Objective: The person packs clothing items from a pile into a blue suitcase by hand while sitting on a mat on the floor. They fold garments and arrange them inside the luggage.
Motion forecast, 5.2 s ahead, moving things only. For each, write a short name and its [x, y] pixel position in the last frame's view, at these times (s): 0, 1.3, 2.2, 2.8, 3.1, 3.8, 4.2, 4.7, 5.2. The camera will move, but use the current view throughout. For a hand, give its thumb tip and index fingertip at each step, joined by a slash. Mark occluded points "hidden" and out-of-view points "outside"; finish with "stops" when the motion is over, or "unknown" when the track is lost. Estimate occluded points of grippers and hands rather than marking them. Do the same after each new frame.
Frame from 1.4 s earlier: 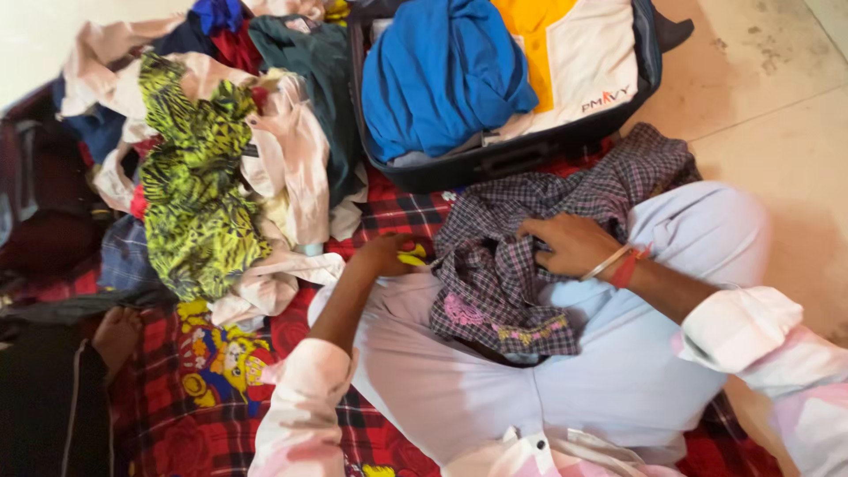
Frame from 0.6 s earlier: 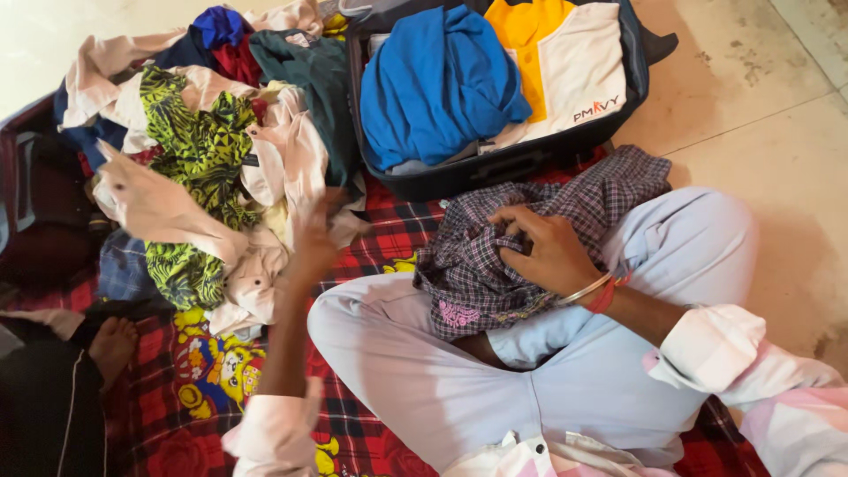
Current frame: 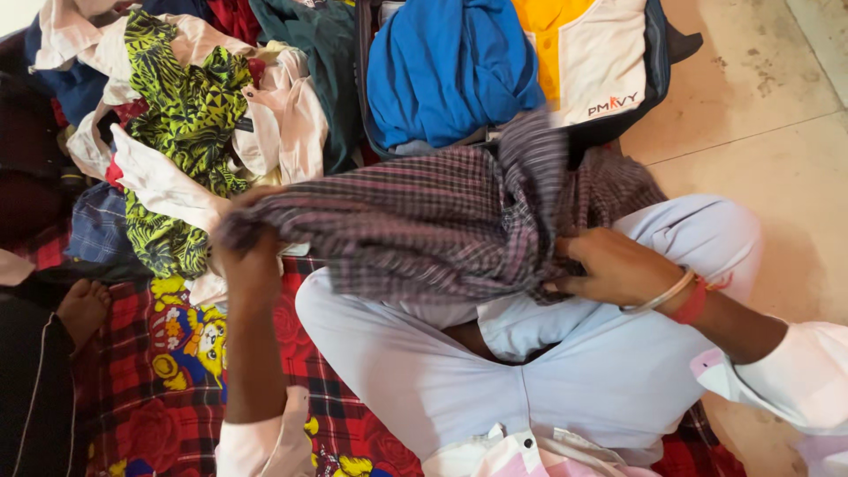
purple checked garment: [444, 223] [399, 292] [439, 267] [419, 223] [462, 229] [459, 219] [475, 170] [493, 236] [479, 233]
left hand: [276, 223]/[273, 198] [260, 299]/[247, 288] [314, 308]/[319, 294] [125, 244]/[140, 236] [439, 298]/[433, 237] [436, 223]/[417, 184] [419, 220]/[379, 143] [483, 317]/[456, 247] [410, 237]/[407, 207]
right hand: [553, 293]/[554, 261] [533, 191]/[526, 187] [494, 291]/[487, 270] [561, 191]/[596, 145] [500, 273]/[488, 204] [475, 229]/[474, 211] [538, 138]/[486, 118] [529, 156]/[461, 153] [500, 239]/[473, 221]

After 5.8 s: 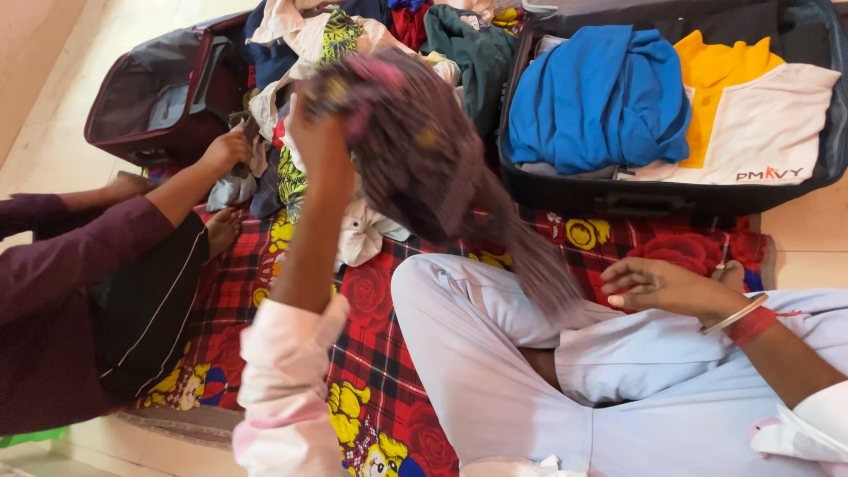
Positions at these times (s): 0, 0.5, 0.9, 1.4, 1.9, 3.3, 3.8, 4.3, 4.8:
purple checked garment: [417, 152] [327, 88] [354, 114] stops
blue T-shirt: [599, 99] [599, 99] [599, 99] [599, 99] [599, 99] [588, 91] [585, 87] [609, 98] [599, 110]
left hand: [339, 96]/[328, 78] [351, 73]/[303, 35] [418, 175]/[384, 132] [494, 175]/[482, 138] [583, 156]/[574, 134] [569, 139]/[575, 110] [569, 139]/[571, 109] [619, 172]/[623, 134] [549, 94]/[521, 43]
right hand: [617, 299]/[605, 282] [606, 298]/[593, 287] [610, 302]/[599, 294] [617, 279]/[605, 271] [671, 147]/[682, 135] [653, 160]/[652, 160] [657, 134]/[657, 128] [630, 147]/[649, 109] [628, 158]/[644, 122]

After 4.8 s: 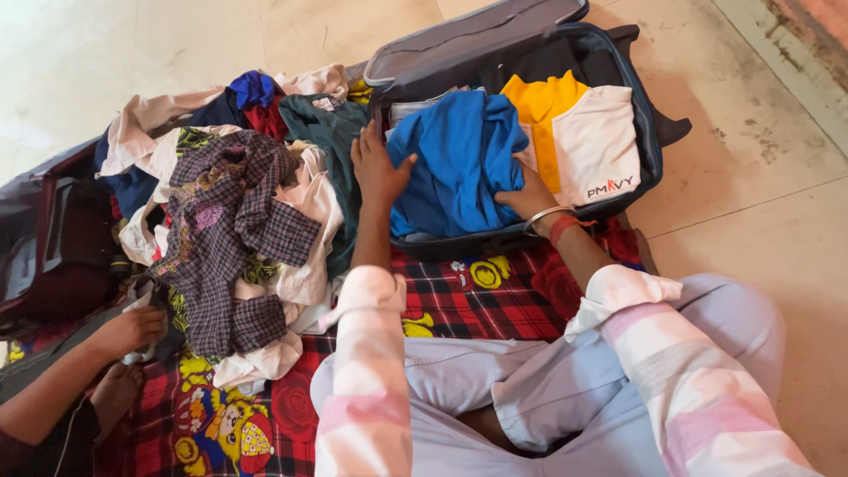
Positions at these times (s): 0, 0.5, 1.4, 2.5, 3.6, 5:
blue T-shirt: [457, 162] [470, 155] [473, 165] [492, 150] [539, 254] [502, 331]
left hand: [412, 156]/[370, 120] [454, 157]/[455, 126] [454, 169]/[451, 129] [461, 169]/[433, 133] [550, 331]/[513, 263] [431, 327]/[434, 319]
right hand: [497, 195]/[500, 159] [491, 186]/[497, 157] [488, 201]/[501, 158] [512, 181]/[537, 135] [585, 244]/[551, 243] [532, 358]/[515, 297]

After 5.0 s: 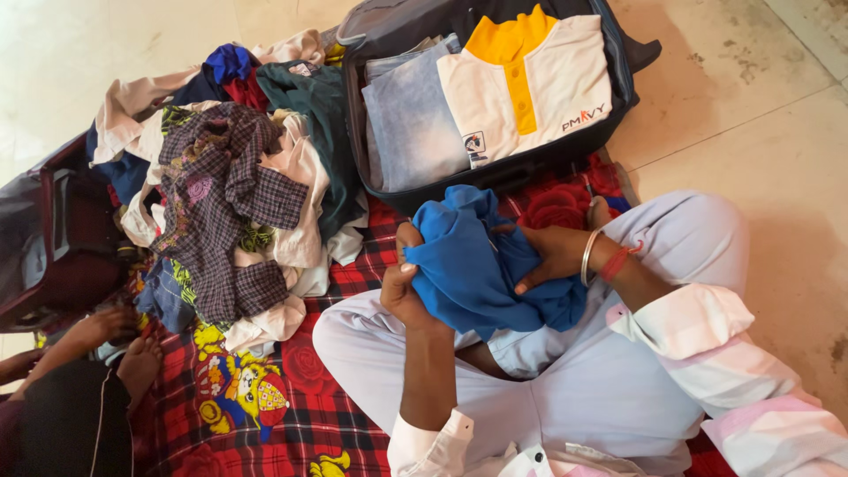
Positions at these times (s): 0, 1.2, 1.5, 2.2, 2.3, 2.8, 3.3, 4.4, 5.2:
blue T-shirt: [484, 265] [473, 205] [520, 195] [565, 222] [546, 197] [531, 220] [513, 223] [433, 220] [493, 194]
left hand: [410, 265]/[414, 257] [553, 272]/[514, 217] [500, 266]/[489, 242] [433, 272]/[448, 174] [374, 186]/[375, 130] [296, 221]/[282, 208] [167, 236]/[181, 233] [296, 266]/[305, 247] [437, 256]/[358, 241]
right hand: [520, 294]/[502, 240] [549, 194]/[524, 175] [610, 140]/[597, 133] [550, 193]/[538, 184] [553, 206]/[541, 207] [614, 177]/[567, 143] [557, 185]/[545, 159] [602, 139]/[591, 141] [613, 122]/[603, 101]

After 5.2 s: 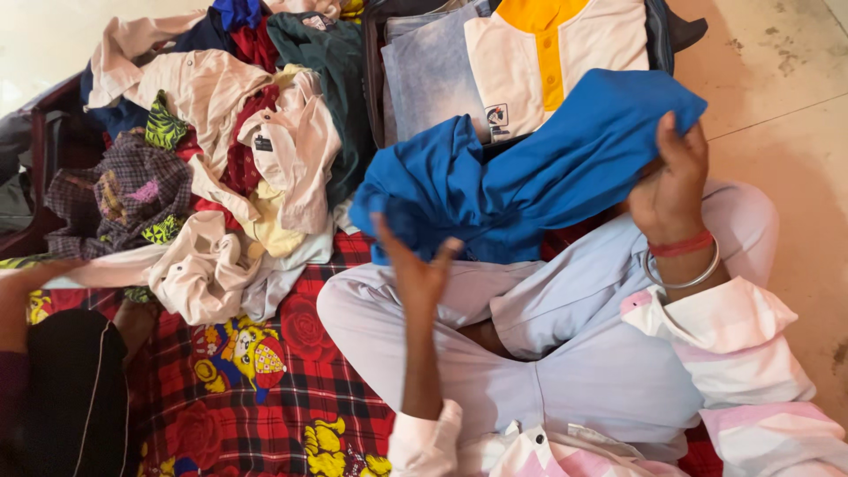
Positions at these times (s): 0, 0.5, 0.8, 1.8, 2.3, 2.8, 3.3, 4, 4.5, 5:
blue T-shirt: [523, 179] [517, 215] [453, 253] [510, 214] [489, 238] [484, 220] [471, 252] [419, 212] [516, 213] [541, 243]
left hand: [455, 239]/[372, 216] [512, 249]/[502, 245] [440, 235]/[424, 226] [436, 246]/[412, 213] [425, 238]/[408, 219] [344, 276]/[337, 272] [445, 262]/[438, 241] [282, 252]/[263, 235] [470, 260]/[419, 200] [484, 256]/[488, 235]
right hand: [669, 113]/[658, 88] [570, 189]/[591, 140] [554, 220]/[557, 164] [612, 159]/[599, 164] [565, 227]/[550, 184] [629, 153]/[580, 164] [533, 256]/[514, 215] [584, 177]/[573, 159] [611, 159]/[569, 143] [591, 194]/[557, 161]

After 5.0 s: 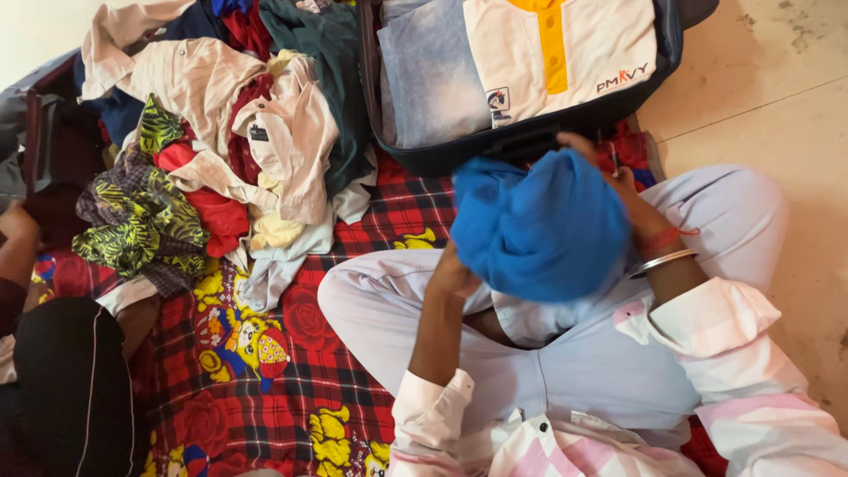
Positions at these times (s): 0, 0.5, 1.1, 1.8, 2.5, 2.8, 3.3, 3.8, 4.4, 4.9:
blue T-shirt: [541, 225] [544, 190] [475, 218] [210, 120] [195, 112] stops
white polo shirt with yellow collar: [558, 50] [558, 50] [558, 50] [558, 50] [558, 50] [558, 50] [543, 30] [550, 23] [544, 23] [543, 25]
left hand: [483, 240]/[488, 218] [500, 248]/[496, 221] [489, 238]/[480, 207] [314, 146]/[270, 127] [386, 150]/[368, 120] [463, 120]/[460, 117] [514, 103]/[474, 89] [490, 82]/[480, 65] [490, 108]/[498, 79] [494, 104]/[499, 85]
right hand: [594, 175]/[559, 141] [568, 212]/[547, 164] [566, 242]/[546, 219] [550, 222]/[534, 204] [529, 239]/[518, 224] [528, 189]/[520, 177] [598, 63]/[610, 31] [599, 67]/[630, 10] [594, 73]/[656, 0] [606, 35]/outside

